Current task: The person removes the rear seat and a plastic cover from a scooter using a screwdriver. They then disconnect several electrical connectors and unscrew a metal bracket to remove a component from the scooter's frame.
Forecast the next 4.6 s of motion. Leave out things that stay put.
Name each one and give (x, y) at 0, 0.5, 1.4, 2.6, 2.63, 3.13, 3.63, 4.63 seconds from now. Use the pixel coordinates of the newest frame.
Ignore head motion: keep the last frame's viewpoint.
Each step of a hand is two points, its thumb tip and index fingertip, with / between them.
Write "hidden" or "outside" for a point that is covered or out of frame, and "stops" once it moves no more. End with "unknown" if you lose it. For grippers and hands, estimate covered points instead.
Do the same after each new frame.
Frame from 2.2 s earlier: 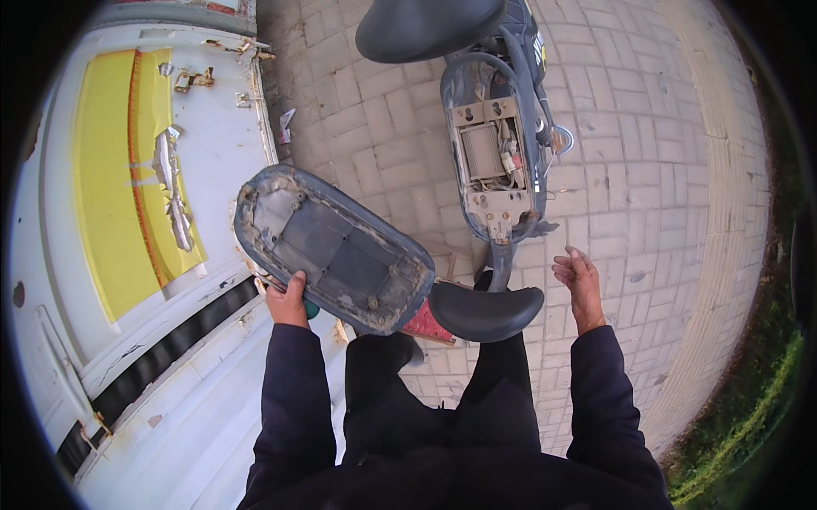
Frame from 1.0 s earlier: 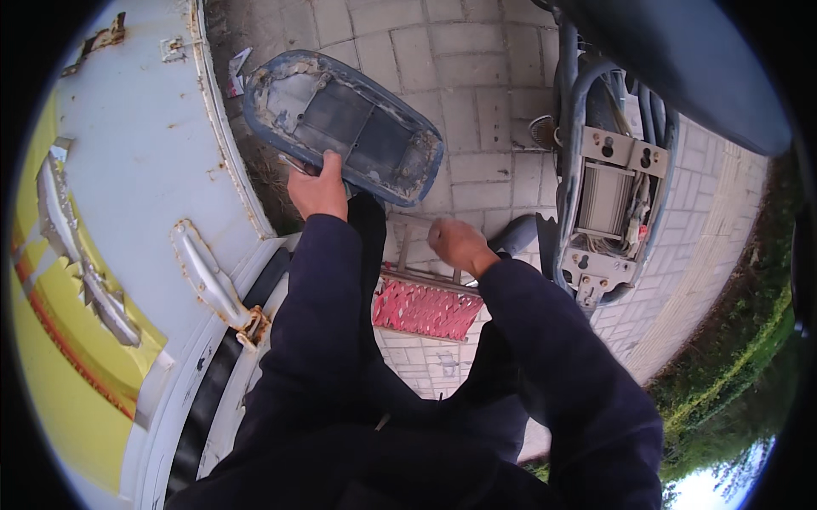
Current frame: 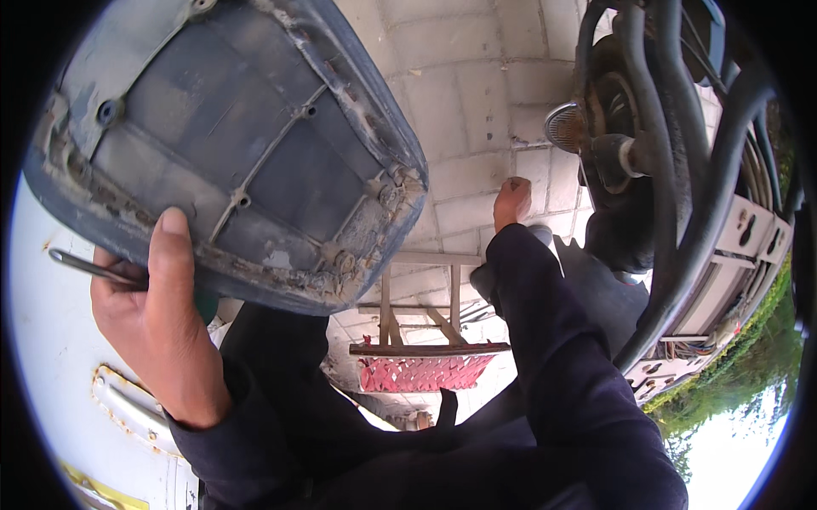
dark oval scooter seat pad: (227, 143) (330, 137) (389, 251) (566, 336) (566, 335) (568, 338) (569, 348) (466, 66)
green-handled screwdriver: (134, 279) (140, 274) (154, 262) (398, 244) (401, 243) (428, 246) (421, 247) (246, 147)
small metal screw: hidden hidden (719, 500) (702, 289) (701, 277) (698, 329) (695, 285) hidden
left hand: (166, 208)/(157, 208) (144, 51)/(136, 69) (247, 297)/(236, 198) (502, 352)/(484, 246) (505, 353)/(486, 246) (515, 350)/(484, 257) (520, 347)/(494, 276) (329, 109)/(322, 66)
right hand: (506, 180)/(511, 179) (461, 109)/(473, 102) unknown

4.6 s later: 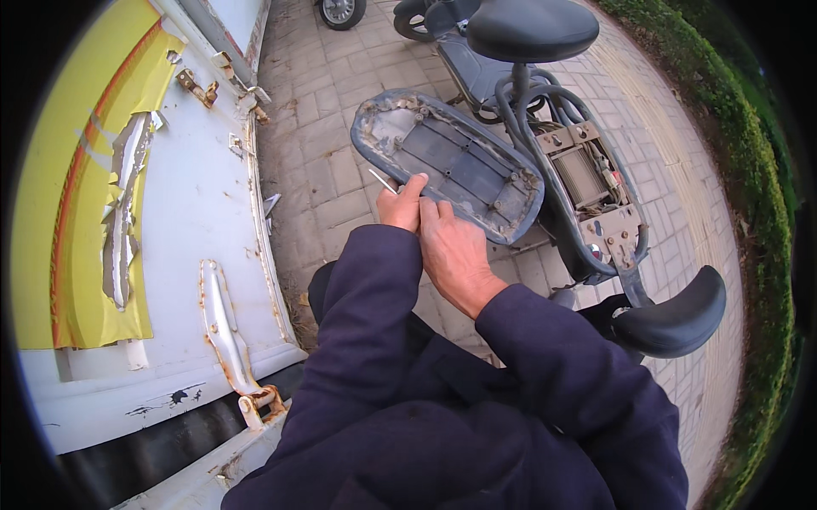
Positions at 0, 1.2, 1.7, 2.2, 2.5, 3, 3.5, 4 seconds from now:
dark oval scooter seat pad: (448, 164) (442, 218) (461, 244) (474, 262) (477, 263) (481, 265) stops
green-handled screwdriver: (393, 190) (531, 252) (527, 213) (524, 212) (520, 214) (522, 215) (525, 218) (529, 218)
left hand: (422, 172)/(416, 173) (409, 217)/(407, 220) (429, 209)/(430, 221) (461, 225)/(454, 235) (467, 226)/(461, 241) (471, 228)/(461, 245) (475, 227)/(466, 244) (477, 225)/(468, 246)
right hand: (425, 230)/(427, 214) (545, 256)/(540, 235) (547, 203)/(533, 202) (530, 200)/(525, 203) (527, 198)/(524, 204) (528, 200)/(527, 205) (532, 204)/(530, 207) (536, 203)/(534, 206)

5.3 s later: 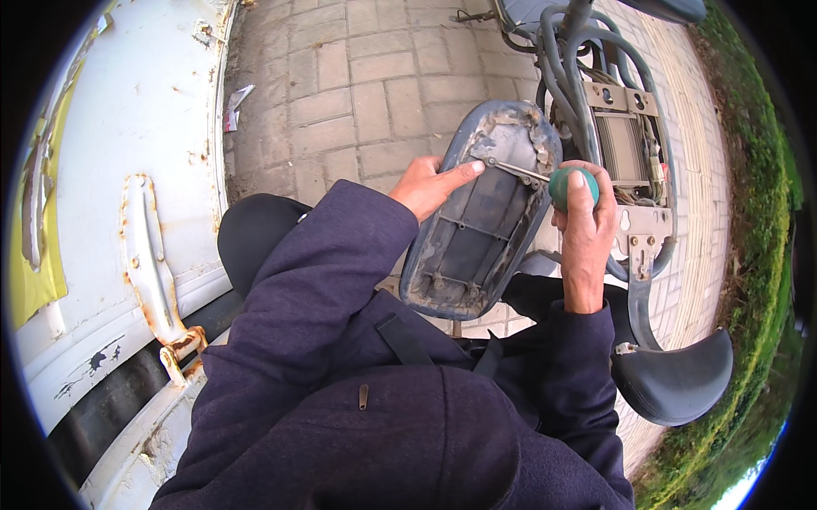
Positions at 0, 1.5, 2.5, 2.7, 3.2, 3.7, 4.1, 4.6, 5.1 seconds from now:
dark oval scooter seat pad: (480, 210) (477, 219) (479, 184) (479, 179) (470, 185) stops
green-handled screwdriver: (558, 182) (555, 186) (547, 190) (553, 197) (536, 189) (541, 191) (543, 188) (539, 185) (532, 188)
left hand: (482, 162)/(472, 177) (485, 169)/(470, 176) (488, 158)/(453, 158) (489, 164)/(455, 158) (477, 158)/(442, 156) stops
right hand: (573, 171)/(564, 171) (561, 176)/(563, 176) (539, 203)/(579, 163) (553, 198)/(572, 176) (529, 201)/(563, 174) (530, 199)/(564, 168) (533, 194)/(572, 164) (523, 195)/(564, 160) (516, 199)/(561, 162)

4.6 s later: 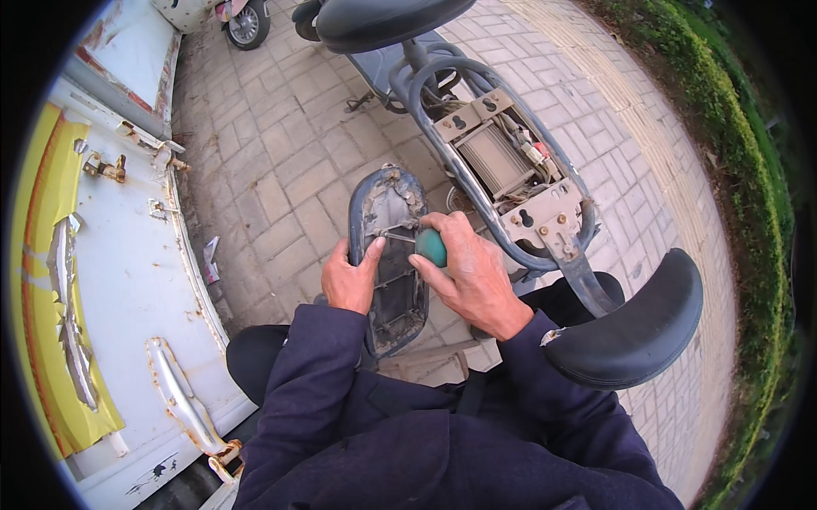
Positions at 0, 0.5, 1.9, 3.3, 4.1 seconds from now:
dark oval scooter seat pad: (389, 260) (392, 260) (388, 255) (385, 233) (382, 227)
green-handled screwdriver: (421, 242) (426, 244) (426, 258) (444, 259) (444, 261)
right hand: (411, 257)/(434, 209) (417, 260)/(441, 208) (425, 278)/(430, 240) (442, 262)/(439, 242) (437, 258)/(439, 248)

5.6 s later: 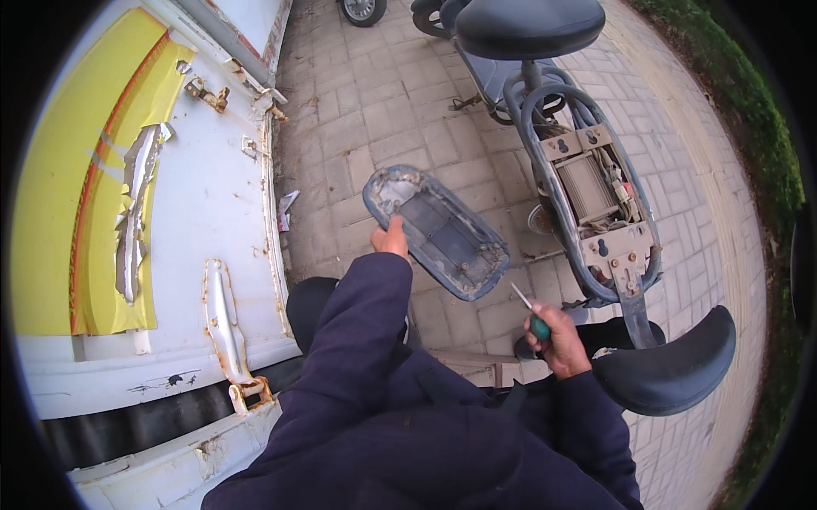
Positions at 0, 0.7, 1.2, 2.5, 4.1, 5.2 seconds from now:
dark oval scooter seat pad: (437, 231) (420, 149) stops
green-handled screwdriver: (534, 316) (510, 327) (512, 324) (522, 325) hidden hidden
wire bundle with white connectors: (620, 190) (620, 190) (620, 190) (620, 190) (601, 189) (604, 187)
left hand: (396, 216)/(397, 219) (439, 167)/(436, 173) (600, 194)/(621, 185) (577, 196)/(580, 175) (590, 165)/(593, 173) (595, 163)/(595, 169)
right hand: (537, 303)/(528, 303) (506, 311)/(505, 316) (498, 325)/(497, 320) (511, 330)/(522, 325) (621, 210)/(630, 196) (631, 192)/(632, 192)

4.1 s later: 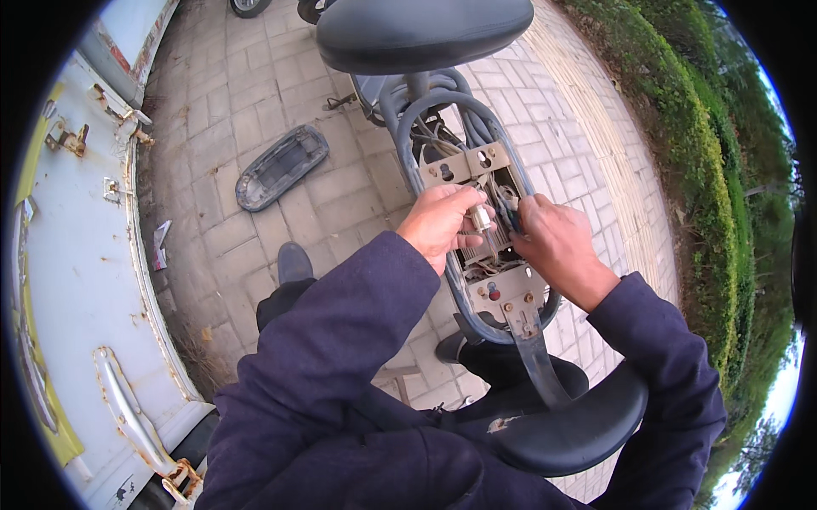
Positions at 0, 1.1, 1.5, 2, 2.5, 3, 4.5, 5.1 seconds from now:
wire bundle with white connectors: (493, 215) (498, 211) (503, 208) (503, 203) (520, 221) (512, 210) (517, 223) (519, 217)
left hand: (481, 193)/(485, 200) (487, 189)/(487, 195) (489, 183)/(489, 187) (492, 182)/(492, 187) (516, 255)/(501, 226) (515, 240)/(500, 221) (476, 237)/(474, 204) (492, 253)/(491, 230)
right hand: (517, 235)/(528, 220) (529, 217)/(531, 214) (517, 245)/(542, 241) (512, 203)/(520, 223) (521, 256)/(531, 264) (518, 248)/(522, 252) (525, 254)/(538, 252) (527, 247)/(531, 251)

